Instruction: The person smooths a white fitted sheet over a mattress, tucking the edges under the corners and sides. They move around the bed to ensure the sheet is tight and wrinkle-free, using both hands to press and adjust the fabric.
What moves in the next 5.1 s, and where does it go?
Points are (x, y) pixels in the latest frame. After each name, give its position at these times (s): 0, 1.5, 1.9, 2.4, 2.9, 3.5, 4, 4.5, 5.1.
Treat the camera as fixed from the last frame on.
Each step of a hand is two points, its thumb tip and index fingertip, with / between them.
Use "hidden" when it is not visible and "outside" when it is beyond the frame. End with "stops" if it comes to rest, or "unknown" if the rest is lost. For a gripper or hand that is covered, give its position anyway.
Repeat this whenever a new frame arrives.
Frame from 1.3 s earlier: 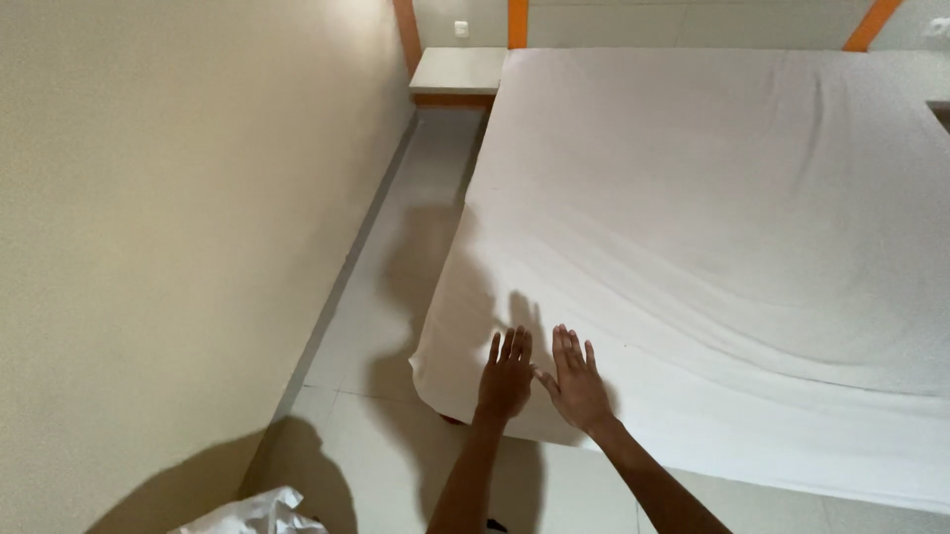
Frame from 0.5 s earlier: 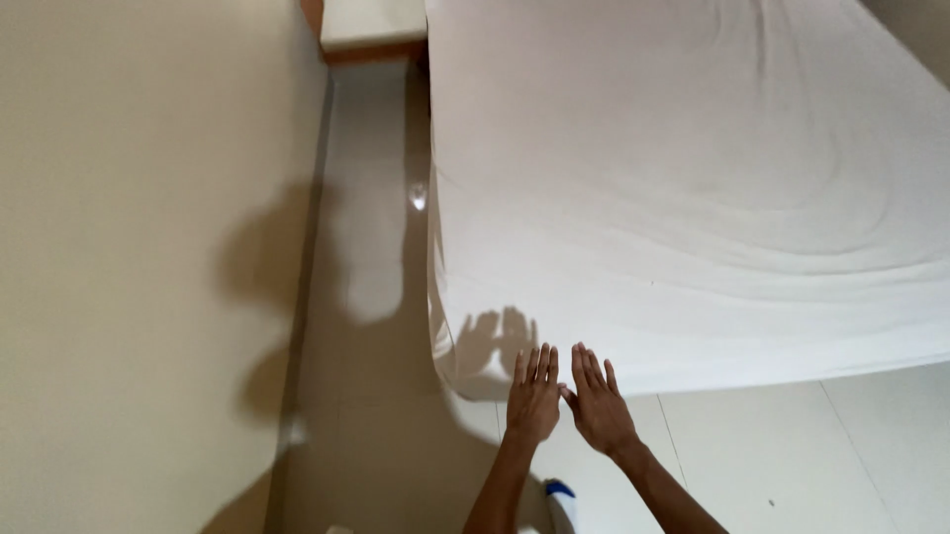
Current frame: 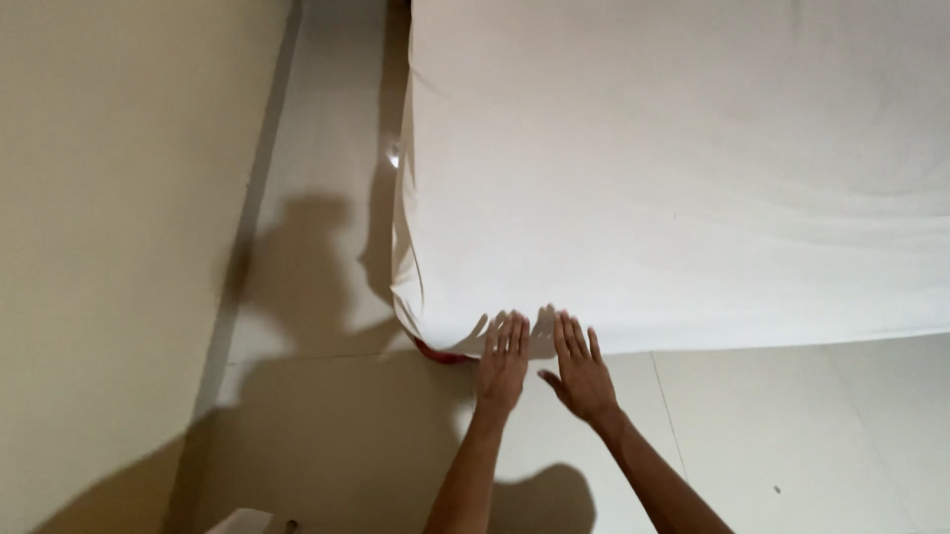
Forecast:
white fitted sheet: (683, 148) (592, 248) (581, 259) (579, 257) (591, 250) (592, 250) (584, 258) (576, 257) (563, 265)
left hand: (508, 360)/(524, 319) (472, 356)/(486, 341) (448, 349)/(465, 340) (444, 330)/(451, 325) (448, 332)/(471, 320) (443, 316)/(458, 311) (450, 357)/(430, 345) (449, 314)/(462, 319) (435, 347)/(450, 326)
right hand: (538, 374)/(560, 323) (495, 371)/(498, 335) (481, 348)/(465, 333) (481, 344)/(457, 325) (478, 349)/(486, 313) (493, 325)/(481, 314) (507, 341)/(483, 329) (510, 334)/(482, 318) (494, 349)/(474, 332)

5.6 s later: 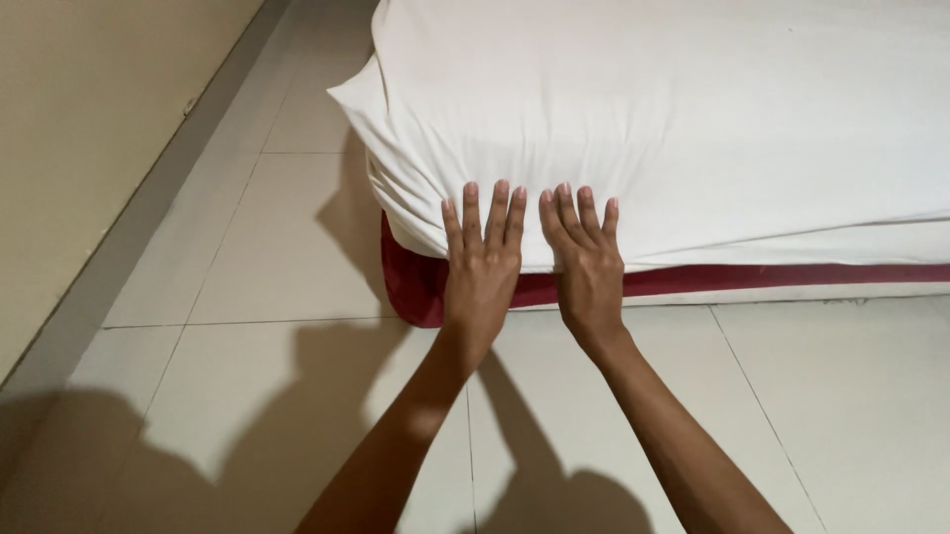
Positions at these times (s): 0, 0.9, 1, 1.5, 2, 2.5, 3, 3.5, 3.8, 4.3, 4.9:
white fitted sheet: (653, 119) (638, 88) (634, 84) (626, 82) (622, 97) (619, 101) (624, 102) (632, 96) (642, 94) (647, 96) (644, 107)
left hand: (489, 252)/(518, 190) (445, 184)/(434, 83) (435, 144)/(441, 75) (400, 108)/(427, 83) (416, 131)/(434, 118) (468, 230)/(473, 215) (454, 191)/(477, 157) (457, 163)/(467, 146) (458, 164)/(472, 156) (486, 194)/(487, 158) (404, 182)/(400, 129)
right hand: (568, 234)/(547, 193) (438, 175)/(488, 76) (436, 186)/(474, 71) (439, 133)/(469, 37) (484, 133)/(448, 82) (491, 207)/(487, 170) (526, 166)/(531, 128) (529, 162)/(537, 123) (516, 169)/(536, 108) (521, 174)/(508, 120) (533, 173)/(498, 126)

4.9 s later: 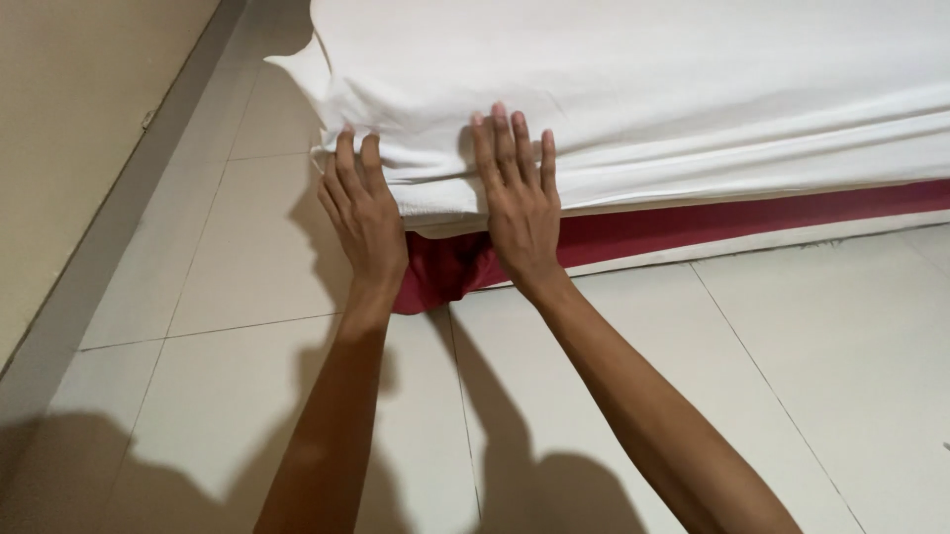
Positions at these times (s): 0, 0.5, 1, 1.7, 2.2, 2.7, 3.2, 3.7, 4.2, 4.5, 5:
white fitted sheet: (623, 89) (608, 121) (602, 133) (602, 121) (598, 118) (583, 107) outside outside outside outside outside
left hand: (378, 187)/(367, 133) (363, 317)/(331, 280) (386, 269)/(330, 238) (551, 232)/(598, 183) (597, 190)/(648, 130) (557, 272)/(603, 228) (579, 226)/(603, 171) (511, 131)/(496, 53) (496, 124)/(503, 81) (309, 92)/(265, 48) (362, 119)/(345, 59)
right hand: (513, 167)/(471, 121) (529, 247)/(509, 197) (513, 250)/(495, 202) (670, 182)/(669, 139) (714, 177)/(708, 121) (645, 254)/(612, 210) (598, 230)/(617, 156) (522, 131)/(534, 44) (548, 114)/(524, 67) (476, 129)/(483, 70) (347, 135)/(369, 54)

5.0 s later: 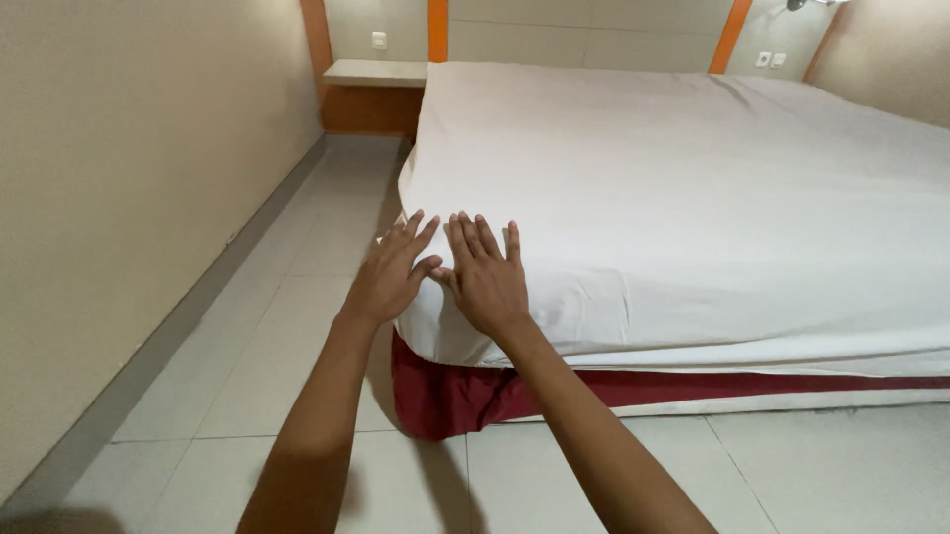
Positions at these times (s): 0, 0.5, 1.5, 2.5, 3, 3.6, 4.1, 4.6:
white fitted sheet: (661, 178) (676, 159) (593, 216) stops
left hand: (443, 259)/(435, 218) (432, 246)/(429, 232) (741, 177)/(700, 164) outside/(931, 29) outside outside outside outside
right hand: (430, 269)/(455, 217) (458, 269)/(473, 216) (780, 144)/(793, 117) outside outside outside outside outside

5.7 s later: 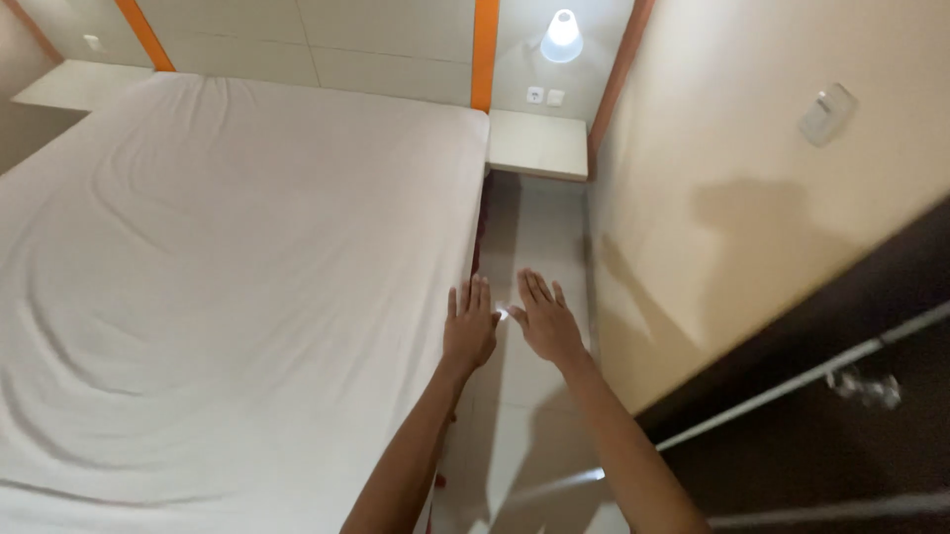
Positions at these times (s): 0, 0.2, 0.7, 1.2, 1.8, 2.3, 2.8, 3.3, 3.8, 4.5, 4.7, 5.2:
white fitted sheet: (230, 274) (230, 274) (230, 274) (230, 274) (230, 274) (230, 274) (322, 196) (321, 187) (316, 183) (324, 183) (324, 185) (311, 193)
left hand: (497, 319)/(483, 286) (505, 280)/(489, 251) (505, 218)/(491, 194) (505, 180)/(491, 160) (482, 176)/(465, 162) (439, 186)/(423, 172) (406, 182)/(399, 164) (398, 176)/(391, 162) (404, 183)/(396, 167) (404, 173)/(394, 160) (406, 174)/(397, 161) (402, 199)/(395, 181)
right hand: (509, 314)/(521, 277) (515, 269)/(526, 234) (516, 213)/(519, 181) (515, 172)/(517, 145) (488, 166)/(483, 146) (442, 175)/(431, 154) (414, 176)/(401, 157) (400, 162)/(385, 148) (407, 164)/(391, 159) (407, 172)/(391, 152) (409, 173)/(397, 149) (406, 192)/(397, 170)

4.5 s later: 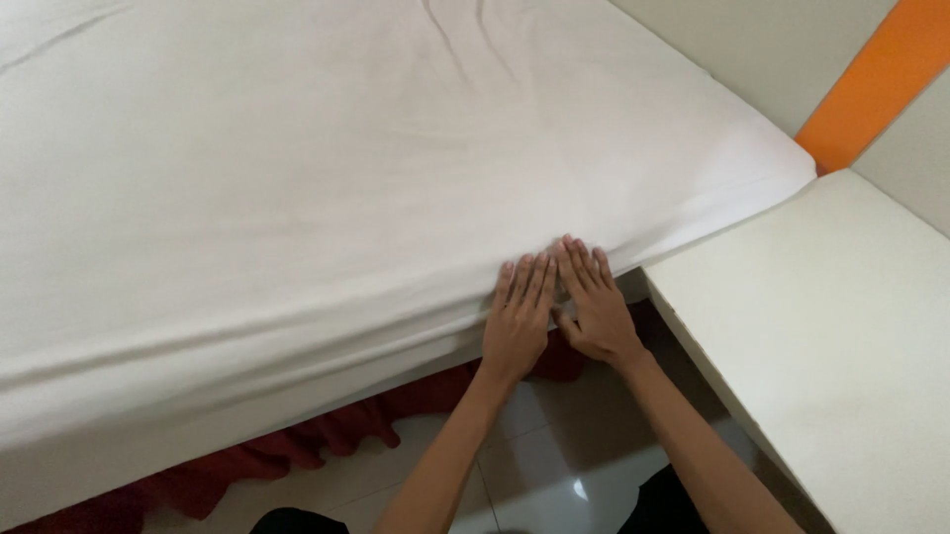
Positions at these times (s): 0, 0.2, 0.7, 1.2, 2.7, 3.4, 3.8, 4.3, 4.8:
white fitted sheet: (349, 178) (346, 181) (338, 175) (353, 175) (291, 194) (274, 181) (289, 179) (281, 167) (151, 29)
left hand: (545, 300)/(549, 261) (544, 308)/(550, 270) (499, 330)/(511, 295) (487, 309)/(503, 272) (421, 397)/(435, 353) (290, 300)/(306, 255) (304, 300)/(313, 256) (341, 287)/(320, 238) (368, 336)/(367, 284)
right hand: (552, 305)/(562, 244) (552, 311)/(580, 250) (526, 329)/(548, 282) (539, 288)/(539, 251) (441, 396)/(460, 341) (358, 288)/(310, 246) (338, 294)/(312, 252) (342, 295)/(355, 239) (369, 328)/(390, 274)

